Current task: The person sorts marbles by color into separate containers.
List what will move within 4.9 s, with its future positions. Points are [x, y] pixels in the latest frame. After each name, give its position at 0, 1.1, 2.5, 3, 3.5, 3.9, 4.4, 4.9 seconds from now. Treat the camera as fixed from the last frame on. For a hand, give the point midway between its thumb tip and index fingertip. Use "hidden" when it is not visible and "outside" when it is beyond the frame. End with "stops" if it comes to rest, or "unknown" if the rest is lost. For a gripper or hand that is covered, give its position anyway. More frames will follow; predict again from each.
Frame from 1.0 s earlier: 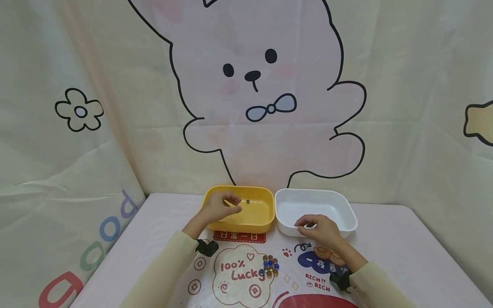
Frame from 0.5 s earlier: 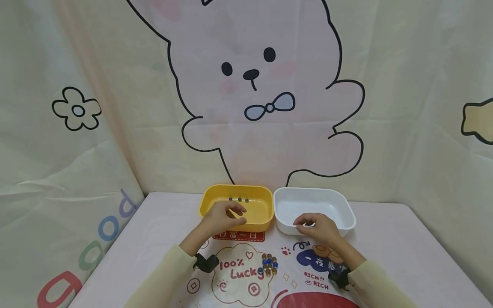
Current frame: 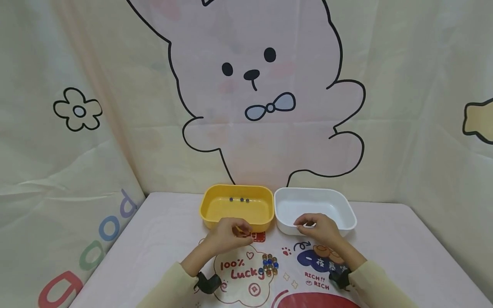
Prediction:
blue glass marble: [260, 270] [260, 270] [261, 269] [261, 268] [261, 263] [259, 259] [257, 253] [254, 245]
left hand: [256, 238] [265, 274] [264, 273] [263, 270] [263, 266] [262, 261] [260, 256] [258, 248]

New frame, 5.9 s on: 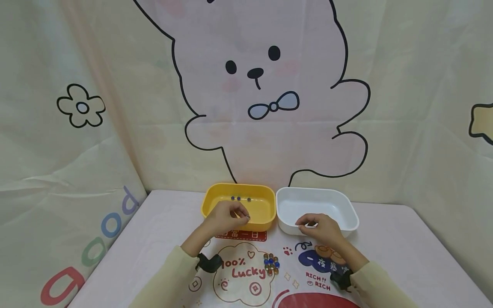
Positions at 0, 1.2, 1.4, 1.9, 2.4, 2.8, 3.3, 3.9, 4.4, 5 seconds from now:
blue glass marble: [249, 219] [245, 204] [244, 204] [242, 205] [241, 207] [241, 207] [238, 198] stops
left hand: [252, 221] [247, 206] [247, 205] [245, 205] [244, 208] [245, 208] [242, 203] [244, 203] [247, 208] [252, 217]

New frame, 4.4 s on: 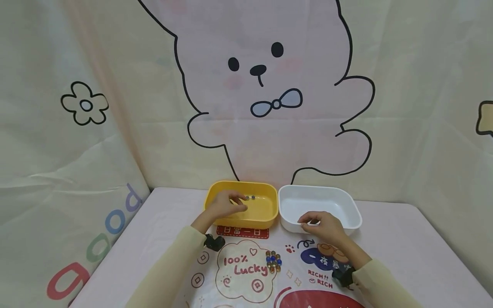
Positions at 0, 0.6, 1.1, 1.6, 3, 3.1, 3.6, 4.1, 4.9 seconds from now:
left hand: [249, 205] [254, 215] [262, 235] [268, 251] [272, 262] stops

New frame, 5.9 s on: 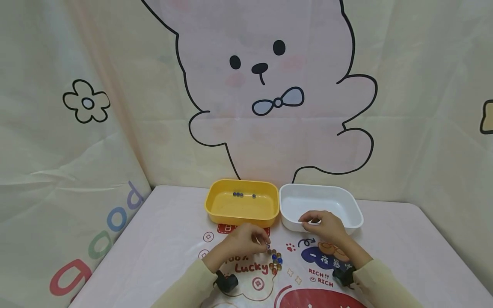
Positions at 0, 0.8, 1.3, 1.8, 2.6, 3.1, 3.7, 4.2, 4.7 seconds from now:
blue glass marble: [268, 247] [263, 230] [259, 215] [255, 206] [250, 201] [246, 203] [244, 203] [244, 204] [240, 198]
left hand: [272, 249] [267, 232] [262, 218] [259, 209] [253, 203] [250, 204] stops

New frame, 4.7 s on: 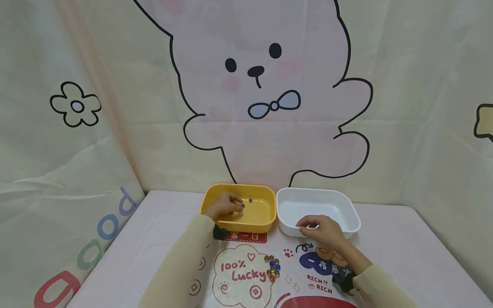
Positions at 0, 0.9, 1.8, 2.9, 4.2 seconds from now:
left hand: [246, 208] [249, 210] [261, 230] [275, 257] [276, 267]

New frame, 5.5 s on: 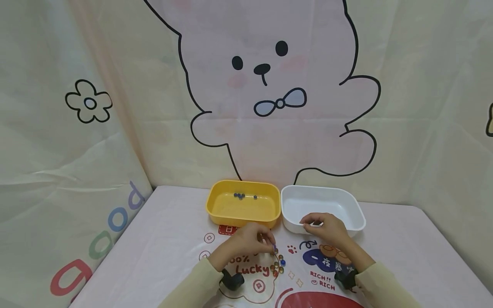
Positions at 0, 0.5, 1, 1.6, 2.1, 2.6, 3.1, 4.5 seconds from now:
blue glass marble: [275, 249] [271, 236] [268, 228] [263, 214] [254, 204] [251, 203] [247, 205] [242, 210]
left hand: [278, 250] [275, 240] [272, 229] [267, 217] [258, 208] [254, 206] [250, 207] [246, 210]

